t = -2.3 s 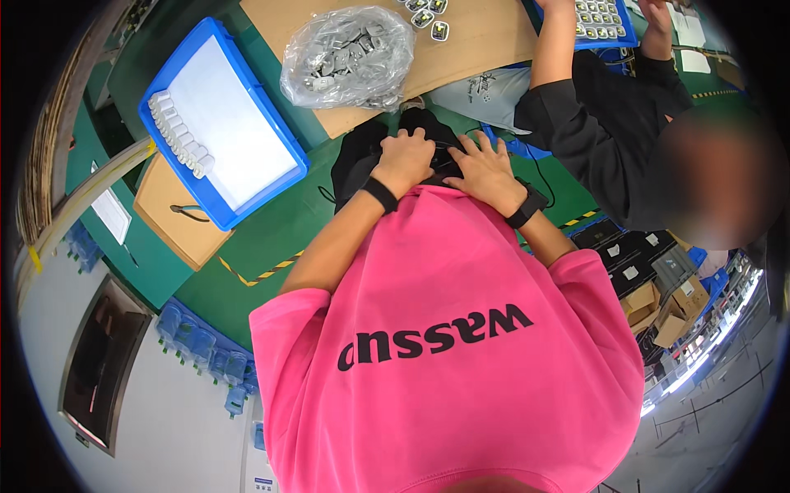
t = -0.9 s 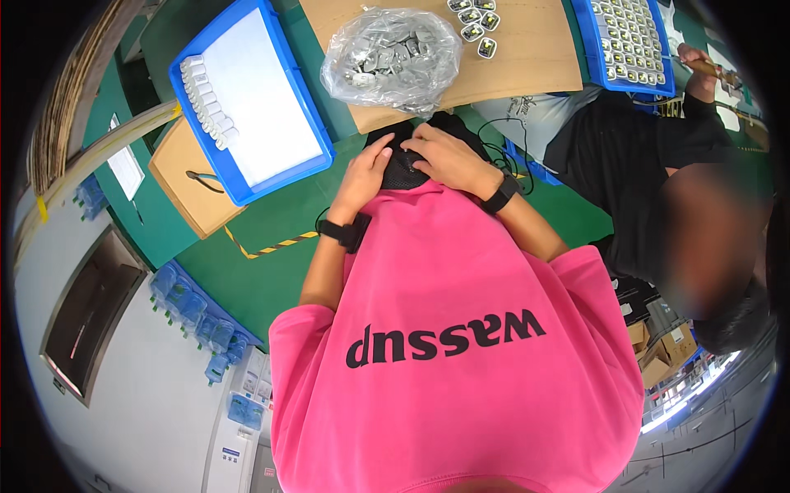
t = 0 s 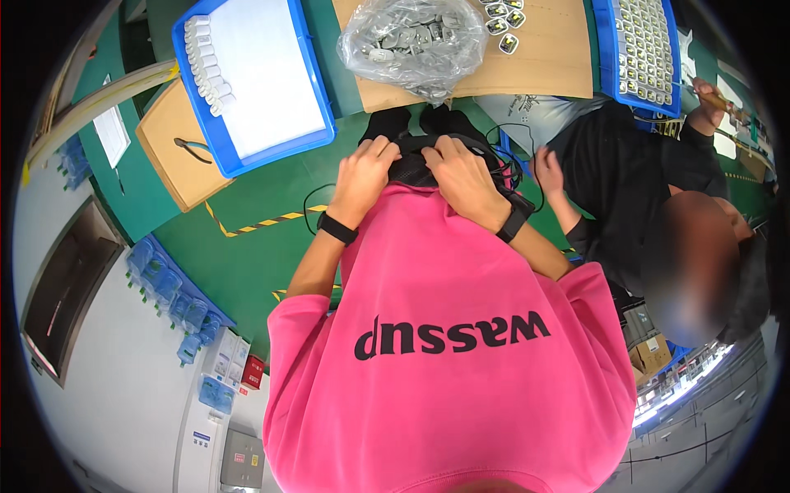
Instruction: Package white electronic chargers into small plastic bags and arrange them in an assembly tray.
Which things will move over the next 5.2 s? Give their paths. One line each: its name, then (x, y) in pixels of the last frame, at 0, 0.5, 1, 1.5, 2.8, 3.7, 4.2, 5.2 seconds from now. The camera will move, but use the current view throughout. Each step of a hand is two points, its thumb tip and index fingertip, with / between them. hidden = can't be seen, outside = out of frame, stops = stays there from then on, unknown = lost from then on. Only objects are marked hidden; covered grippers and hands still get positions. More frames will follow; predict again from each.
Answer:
left hand: (391, 157)/(388, 157) (392, 154)/(383, 152) (376, 160)/(382, 140) (375, 162)/(386, 135) (373, 159)/(375, 143) (374, 154)/(377, 138) stops
right hand: (437, 168)/(433, 157) (428, 200)/(411, 199) (401, 171)/(402, 168) (418, 148)/(413, 136) (391, 180)/(387, 171) (387, 174)/(381, 170) (366, 162)/(373, 161) (492, 100)/(490, 86)

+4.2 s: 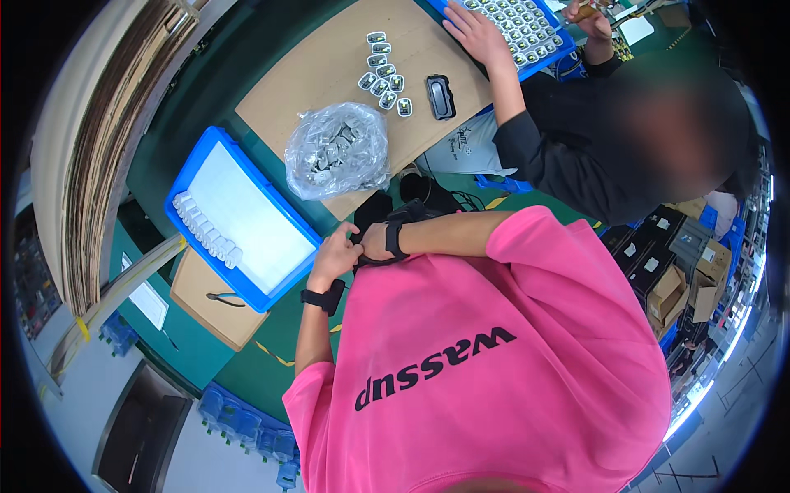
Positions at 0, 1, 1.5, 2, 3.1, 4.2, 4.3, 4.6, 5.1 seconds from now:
small black plastic cap: hidden (416, 157) (437, 100) stops
small black plastic cap: hidden hidden hidden hidden hidden (419, 169) (413, 187) (399, 205) (383, 232)
left hand: (359, 249)/(356, 235) (361, 252)/(358, 237) (358, 263)/(358, 261) (377, 258)/(372, 252) (363, 256)/(359, 255) (282, 151)/(281, 137) (285, 153)/(285, 139) (295, 160)/(294, 145) (314, 158)/(318, 146)
right hand: (362, 260)/(369, 256) (417, 163)/(412, 152) (455, 147)/(454, 139) (396, 226)/(381, 230) (466, 214)/(460, 213) (433, 143)/(417, 132) (430, 165)/(408, 155) (423, 211)/(397, 192) (406, 244)/(380, 222)

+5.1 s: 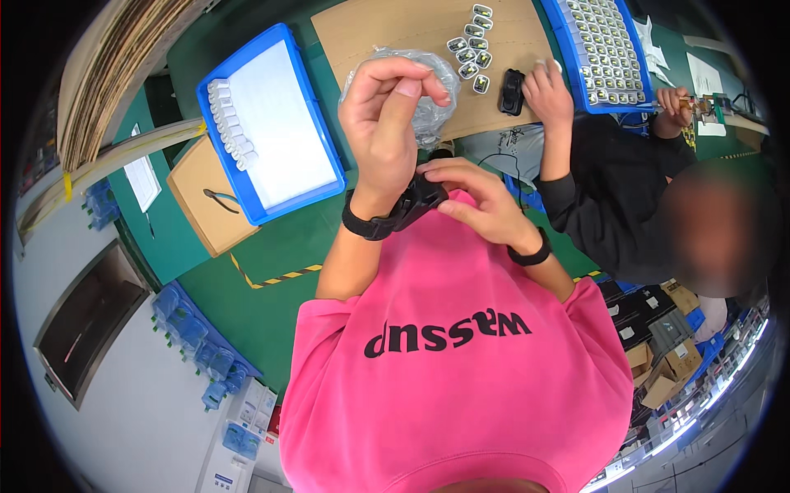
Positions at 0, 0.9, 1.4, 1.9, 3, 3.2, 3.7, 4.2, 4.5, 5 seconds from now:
small black plastic cap: (511, 92) (511, 92) (511, 92) (511, 92) (462, 121) (463, 117) (505, 187) (504, 174) (499, 158) (507, 155)
small black plastic cap: (426, 186) (394, 162) (401, 156) (378, 142) hidden hidden hidden hidden hidden hidden
left hand: (409, 80)/(421, 70) (318, 45)/(322, 30) (325, 29)/(329, 16) (291, 49)/(284, 42) (470, 123)/(465, 92) (478, 130)/(478, 95) (515, 213)/(531, 170) (511, 224)/(524, 155) (516, 211)/(515, 136) (514, 203)/(525, 141)
right hand: (443, 207)/(429, 175) (385, 204)/(389, 143) (385, 191)/(402, 134) (371, 201)/(387, 124) (468, 136)/(471, 102) (593, 136)/(582, 95) (659, 153)/(651, 120) (648, 126)/(636, 95) (650, 113)/(638, 87) (648, 106)/(639, 86)

